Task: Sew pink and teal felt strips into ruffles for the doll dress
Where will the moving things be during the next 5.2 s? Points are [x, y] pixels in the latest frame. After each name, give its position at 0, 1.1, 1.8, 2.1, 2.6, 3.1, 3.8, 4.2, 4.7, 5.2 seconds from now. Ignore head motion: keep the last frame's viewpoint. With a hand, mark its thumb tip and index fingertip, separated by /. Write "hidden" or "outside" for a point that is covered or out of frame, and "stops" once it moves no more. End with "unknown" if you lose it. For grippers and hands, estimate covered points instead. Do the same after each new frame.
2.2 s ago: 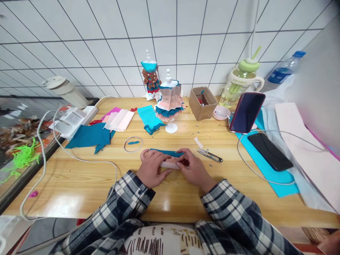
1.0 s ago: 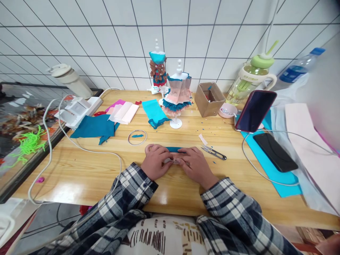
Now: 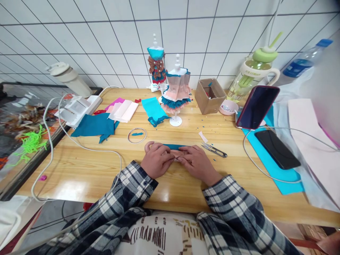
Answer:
right hand: [180, 159]/[175, 157] [180, 161]/[176, 159] [181, 161]/[175, 156] [182, 161]/[177, 158] [182, 161]/[178, 157] [179, 158]/[180, 158] [180, 156]/[182, 158] [180, 157]/[182, 158] [180, 160]/[178, 157] [179, 162]/[180, 161]

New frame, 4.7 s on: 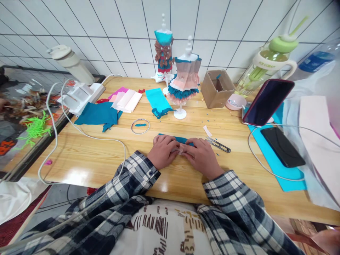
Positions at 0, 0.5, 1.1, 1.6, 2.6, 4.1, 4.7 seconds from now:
layered pink and teal felt strips: [180, 144] [180, 146] [179, 146] [180, 145] [179, 145] [185, 149] [187, 148]
left hand: [178, 150]/[179, 147] [178, 153]/[179, 151] [179, 155]/[178, 153] [177, 155]/[178, 153] [178, 154]/[178, 150] [183, 154]/[187, 139] [185, 155]/[190, 143]
right hand: [183, 152]/[181, 149] [182, 154]/[182, 153] [181, 156]/[181, 157] [181, 153]/[181, 153] [182, 152]/[183, 152] [204, 155]/[205, 153] [204, 157]/[201, 153]

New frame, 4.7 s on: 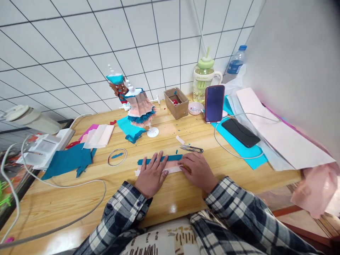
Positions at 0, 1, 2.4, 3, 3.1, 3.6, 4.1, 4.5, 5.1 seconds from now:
layered pink and teal felt strips: [166, 164] [145, 165] [155, 158] [152, 158] [152, 158] [151, 159] stops
thin white tape roll: [117, 157] [105, 157] [133, 156] [147, 159] [147, 159] [146, 160] [147, 164] [114, 156] [103, 162]
left hand: [166, 171]/[169, 157] [103, 162]/[105, 162] [148, 164]/[147, 153] [155, 169]/[160, 162] [155, 169]/[160, 161] [155, 169]/[158, 166] [150, 172]/[155, 173] [120, 160]/[125, 159] [146, 165]/[151, 159]
right hand: [182, 167]/[179, 164] [165, 166]/[162, 160] [170, 151]/[167, 147] [158, 164]/[157, 159] [159, 164]/[157, 160] [161, 163]/[159, 152] [157, 169]/[153, 171] [171, 153]/[170, 155] [161, 164]/[161, 165]

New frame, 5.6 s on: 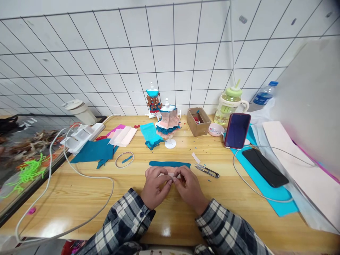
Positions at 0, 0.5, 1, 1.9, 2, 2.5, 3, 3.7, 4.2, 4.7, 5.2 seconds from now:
left hand: [170, 180]/[173, 181] [166, 177]/[173, 171] [169, 181]/[175, 177] [169, 180]/[173, 179] [169, 179]/[172, 179] [167, 180]/[170, 181] [170, 179]/[172, 181] [165, 186]/[171, 186] [164, 183]/[169, 184] [165, 181]/[169, 183] [159, 179]/[165, 178]
right hand: [175, 178]/[175, 180] [178, 175]/[173, 173] [175, 179]/[171, 177] [175, 176]/[173, 179] [174, 177]/[171, 178] [173, 180]/[169, 178] [174, 180]/[173, 182] [190, 146]/[194, 142] [203, 115]/[199, 113] [201, 116]/[199, 115] [184, 142]/[182, 142]

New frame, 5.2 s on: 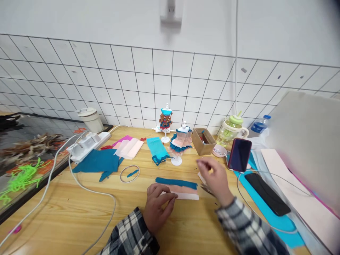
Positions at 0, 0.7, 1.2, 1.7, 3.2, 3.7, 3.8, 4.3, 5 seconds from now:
left hand: [172, 198]/[178, 197] [177, 202]/[181, 204] [184, 207]/[189, 196] [192, 197]/[193, 194] [195, 197]/[196, 199] [195, 199]/[195, 201] [195, 198]/[195, 201] [193, 198]/[195, 200] [196, 200]/[197, 196]
right hand: [199, 161]/[196, 161] [183, 202]/[182, 201] [207, 212]/[205, 215] [208, 192]/[204, 190] [201, 198]/[197, 198] [205, 203]/[198, 200] [205, 203]/[198, 200] [207, 202]/[201, 196] [199, 198]/[198, 199]

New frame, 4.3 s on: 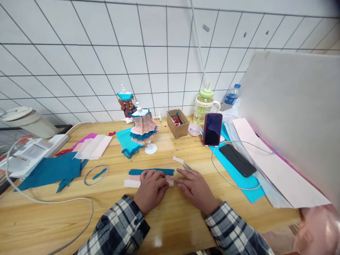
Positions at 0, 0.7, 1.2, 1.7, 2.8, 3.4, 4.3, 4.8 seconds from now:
black thread snips: [187, 167] [187, 167] [187, 167] [187, 167] [187, 167] [186, 168] [173, 168] [165, 172]
left hand: [166, 185]/[169, 186] [170, 185]/[171, 181] [168, 184]/[171, 179] [167, 184]/[171, 178] [168, 186]/[168, 167] [163, 180]/[159, 178] [164, 173]/[156, 173] [160, 173]/[156, 176]
right hand: [179, 185]/[173, 181] [173, 183]/[173, 183] [173, 183]/[173, 183] [176, 183]/[174, 178] [186, 186]/[183, 172] [186, 171]/[185, 171] [174, 171]/[171, 172] [168, 175]/[167, 178]

